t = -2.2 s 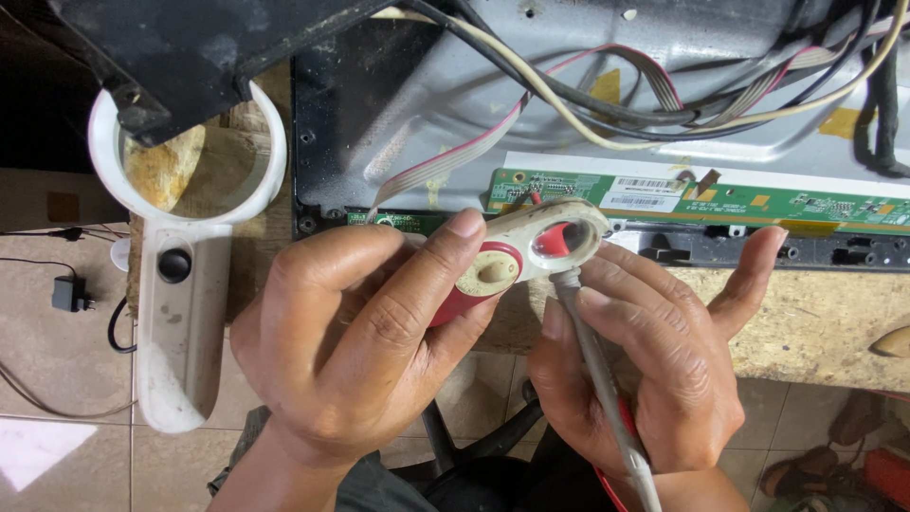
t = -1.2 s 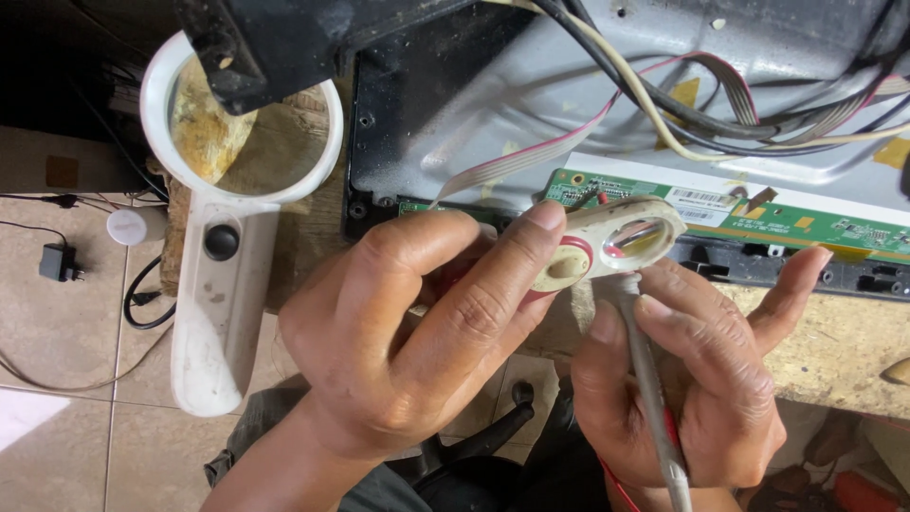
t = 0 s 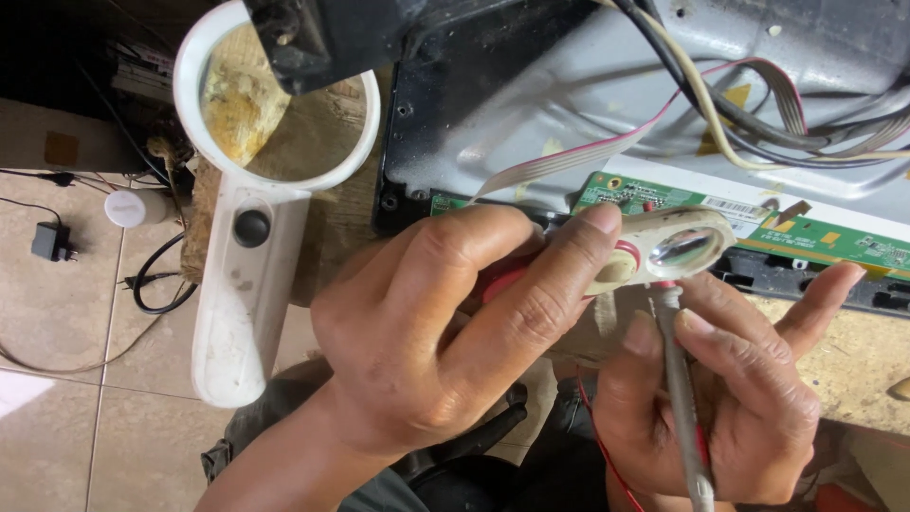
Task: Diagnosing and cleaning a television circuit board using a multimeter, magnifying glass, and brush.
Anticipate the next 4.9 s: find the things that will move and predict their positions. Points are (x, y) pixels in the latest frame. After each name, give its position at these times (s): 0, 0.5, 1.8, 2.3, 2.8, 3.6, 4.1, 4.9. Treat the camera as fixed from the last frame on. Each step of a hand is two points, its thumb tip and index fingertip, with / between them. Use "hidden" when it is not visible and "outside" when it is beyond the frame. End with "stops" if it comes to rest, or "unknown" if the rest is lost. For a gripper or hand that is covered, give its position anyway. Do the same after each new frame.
small red and white loupe magnifier: (634, 256) (631, 256) (650, 262) (640, 261) (639, 274) (624, 279) (618, 281) (605, 282)
red and grey multimeter probe: (678, 367) (680, 365) (694, 378) (687, 371) (687, 381) (681, 385) stops
left hand: (590, 237)/(605, 215) (577, 235)/(608, 217) (589, 238)/(628, 228) (589, 238)/(622, 225) (596, 296)/(610, 238) (583, 309)/(583, 246) (581, 314)/(575, 249) (580, 308)/(563, 246)
right hand: (659, 320)/(697, 345) (663, 319)/(703, 345) (692, 342)/(711, 359) (672, 323)/(715, 355) (647, 363)/(693, 358) (645, 355)/(688, 349) (640, 343)/(676, 352) (626, 353)/(663, 350)

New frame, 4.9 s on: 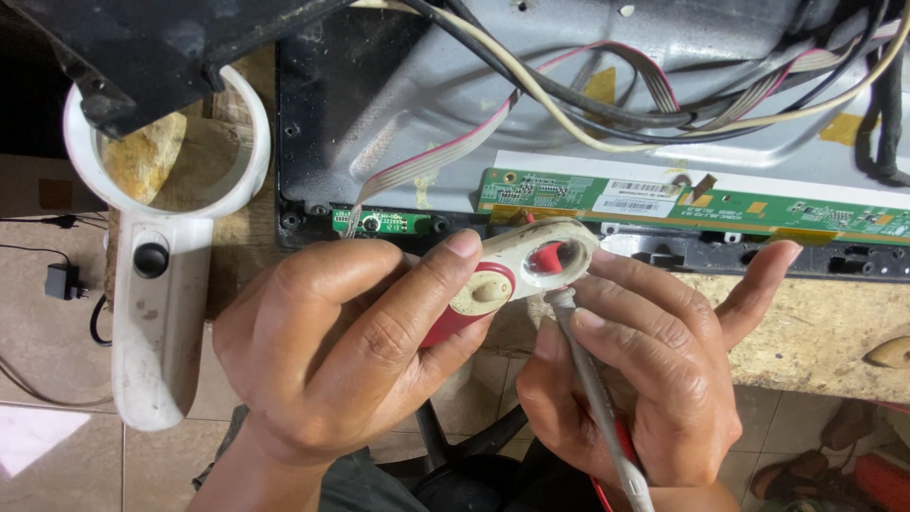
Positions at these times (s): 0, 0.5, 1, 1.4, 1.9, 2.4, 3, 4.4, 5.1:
left hand: (486, 303)/(460, 244) (484, 296)/(459, 242) (485, 297)/(454, 241) (480, 305)/(448, 247) (475, 322)/(448, 256) (472, 306)/(452, 253) stops
right hand: (541, 343)/(575, 336) (543, 338)/(576, 333) (542, 334)/(576, 327) (537, 337)/(570, 333) (537, 345)/(561, 341) (534, 351)/(563, 341) (540, 331)/(565, 334) (544, 325)/(571, 335) (539, 322)/(567, 339)

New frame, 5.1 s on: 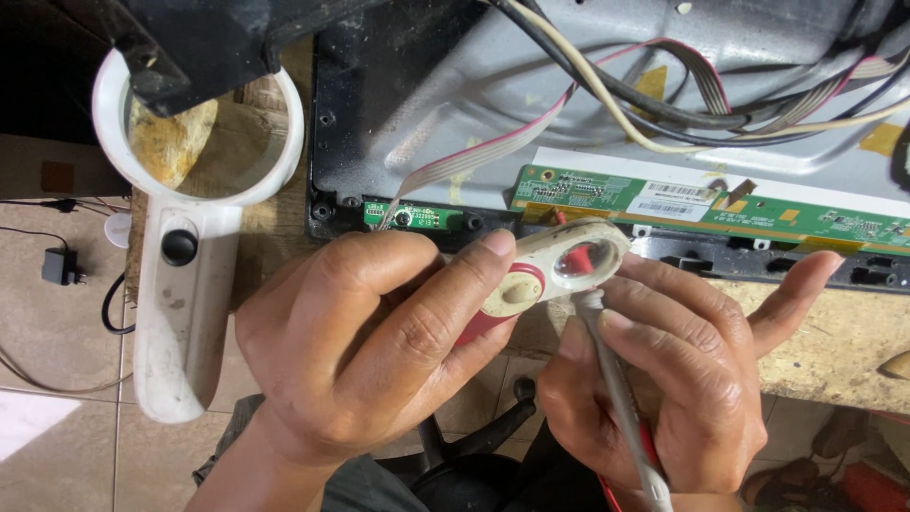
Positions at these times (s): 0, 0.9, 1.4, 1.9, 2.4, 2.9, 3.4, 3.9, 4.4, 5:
small red and white loupe magnifier: (536, 276) (535, 275) (535, 276) (535, 276) (536, 275) (536, 280) (534, 281) (534, 281) (526, 281) (444, 295)
red and grey multimeter probe: (611, 370) (612, 370) (611, 371) (611, 370) (611, 370) (606, 374) (604, 375) (607, 376) (608, 378) (603, 339)
left hand: (513, 306)/(497, 246) (517, 306)/(497, 246) (514, 305)/(495, 245) (513, 300)/(495, 245) (513, 302)/(494, 243) (512, 309)/(496, 246) (509, 303)/(497, 249) (510, 303)/(497, 247) (505, 307)/(484, 249) (476, 338)/(357, 253)
right hand: (574, 321)/(605, 339) (578, 320)/(605, 340) (572, 321)/(602, 338) (573, 319)/(605, 340) (577, 322)/(607, 337) (569, 325)/(597, 341) (568, 327)/(596, 343) (570, 324)/(596, 342) (570, 340)/(599, 348) (559, 334)/(553, 304)

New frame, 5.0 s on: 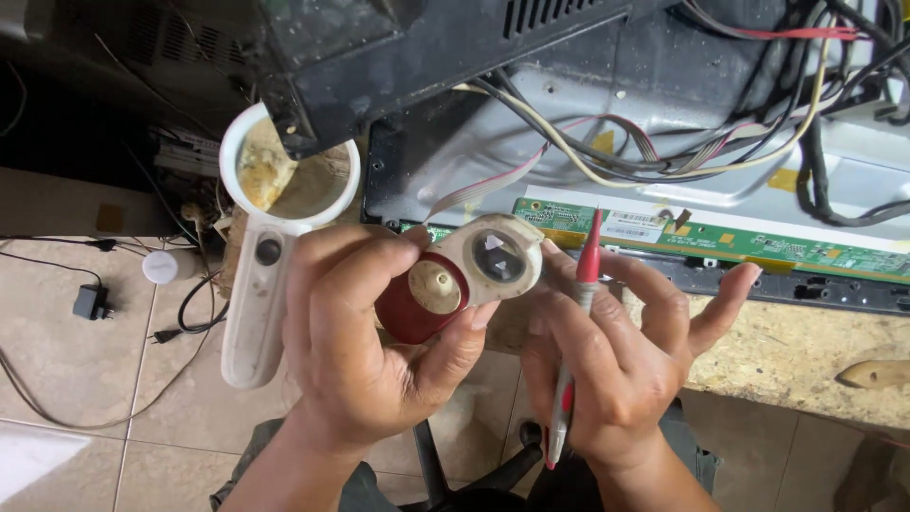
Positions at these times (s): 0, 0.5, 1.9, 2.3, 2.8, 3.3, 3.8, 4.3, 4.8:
small red and white loupe magnifier: (458, 277) (508, 269) (525, 250) (520, 247) (521, 249) (528, 248) (538, 253) (536, 263) (544, 303)
red and grey multimeter probe: (577, 327) (692, 370) (731, 313) (710, 310) (717, 312) (718, 312) (722, 309) (707, 333) (772, 458)
left hand: (480, 309)/(401, 247) (503, 281)/(477, 235) (502, 284)/(496, 236) (498, 278)/(495, 232) (505, 279)/(494, 231) (496, 255)/(506, 228) (505, 271)/(517, 236) (534, 282)/(502, 236) (552, 301)/(542, 270)
right hand: (543, 321)/(539, 303) (638, 352)/(661, 352) (665, 308)/(685, 316) (654, 303)/(671, 305) (656, 304)/(682, 314) (656, 304)/(683, 311) (659, 303)/(683, 312) (628, 314)/(659, 310) (731, 446)/(783, 440)

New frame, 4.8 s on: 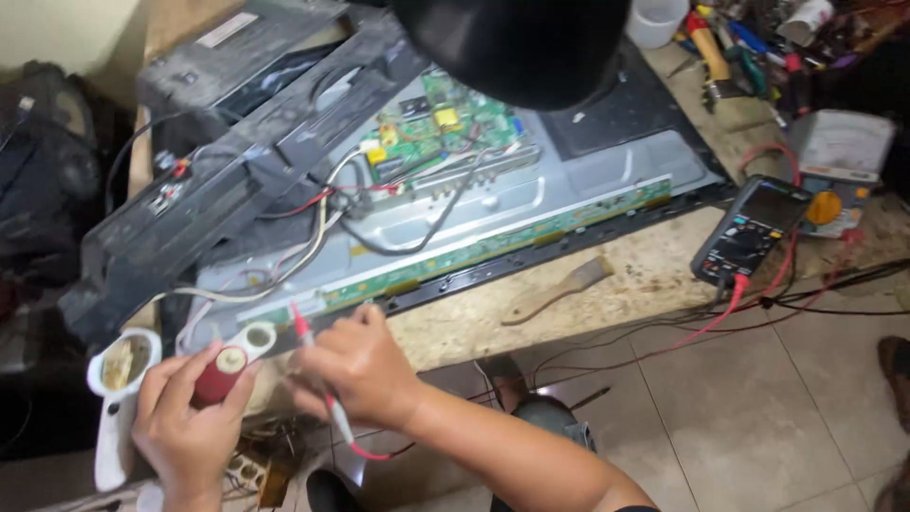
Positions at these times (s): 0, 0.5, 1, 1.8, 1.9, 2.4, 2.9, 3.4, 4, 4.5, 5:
small red and white loupe magnifier: (235, 360) (207, 361) (365, 322) (405, 302) (405, 301) (408, 300) (413, 305) stops
red and grey multimeter probe: (320, 375) (372, 367) outside outside (909, 136) outside (829, 200) (857, 185) (853, 181) (858, 171) (798, 272)
black digital multimeter: (751, 232) (751, 232) (751, 232) (751, 232) (751, 232) (751, 232) (771, 217) (789, 207) (803, 213) (802, 199) (819, 199)
grey analog multimeter with yellow dial: (836, 174) (836, 174) (867, 172) (828, 162) (820, 162) outside (879, 177) stops
left hand: (249, 358)/(214, 345) (236, 369)/(191, 346) (384, 333)/(350, 306) (421, 306)/(392, 289) (421, 304)/(391, 288) (423, 302)/(396, 285) (431, 309)/(402, 290) stops
right hand: (288, 378)/(297, 364) (359, 376)/(354, 356) (877, 196)/outside (832, 154)/outside (829, 161)/outside (856, 191)/outside (759, 223)/(837, 176) (768, 206)/(856, 150) (789, 222)/(845, 156) (788, 189)/(856, 147) (766, 251)/(757, 236)

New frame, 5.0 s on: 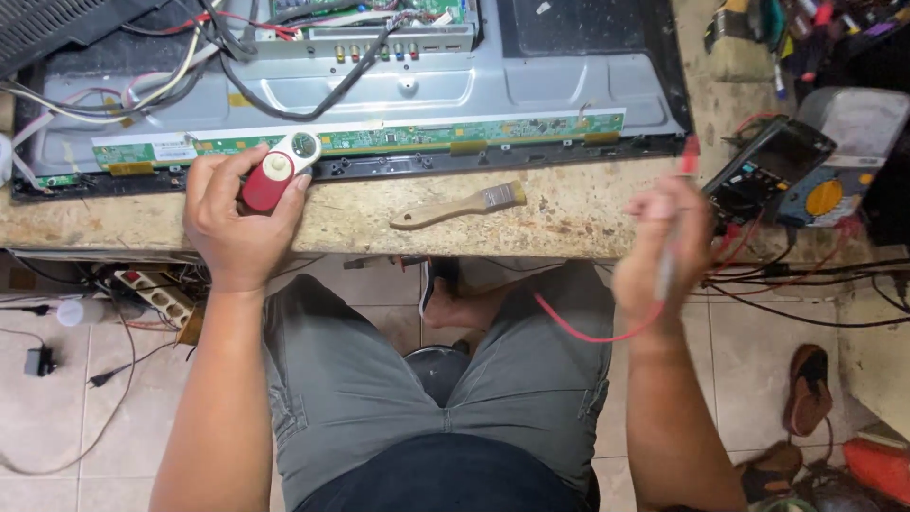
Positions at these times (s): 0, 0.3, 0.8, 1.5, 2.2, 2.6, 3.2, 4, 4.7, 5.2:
small red and white loupe magnifier: (279, 168) (289, 165) (581, 146) (595, 132) (588, 131) (599, 126) (570, 106) (598, 125) stops
red and grey multimeter probe: (673, 235) (513, 220) (670, 185) (653, 177) (643, 179) (650, 181) (663, 177) (642, 182) stops
left hand: (299, 175)/(263, 153) (308, 171)/(274, 146) (574, 161)/(565, 124) (574, 133)/(582, 111) (584, 139)/(576, 118) (599, 133)/(587, 109) (574, 122)/(545, 95) (558, 119)/(587, 103) (565, 120)/(585, 106) (579, 126)/(582, 108)
right hand: (649, 204)/(652, 186) (482, 223)/(494, 205) (629, 173)/(649, 163) (616, 174)/(635, 170) (608, 176)/(622, 172) (616, 178)/(631, 174) (628, 170)/(642, 163) (616, 169)/(626, 157) (613, 169)/(621, 160) (613, 170)/(619, 160)

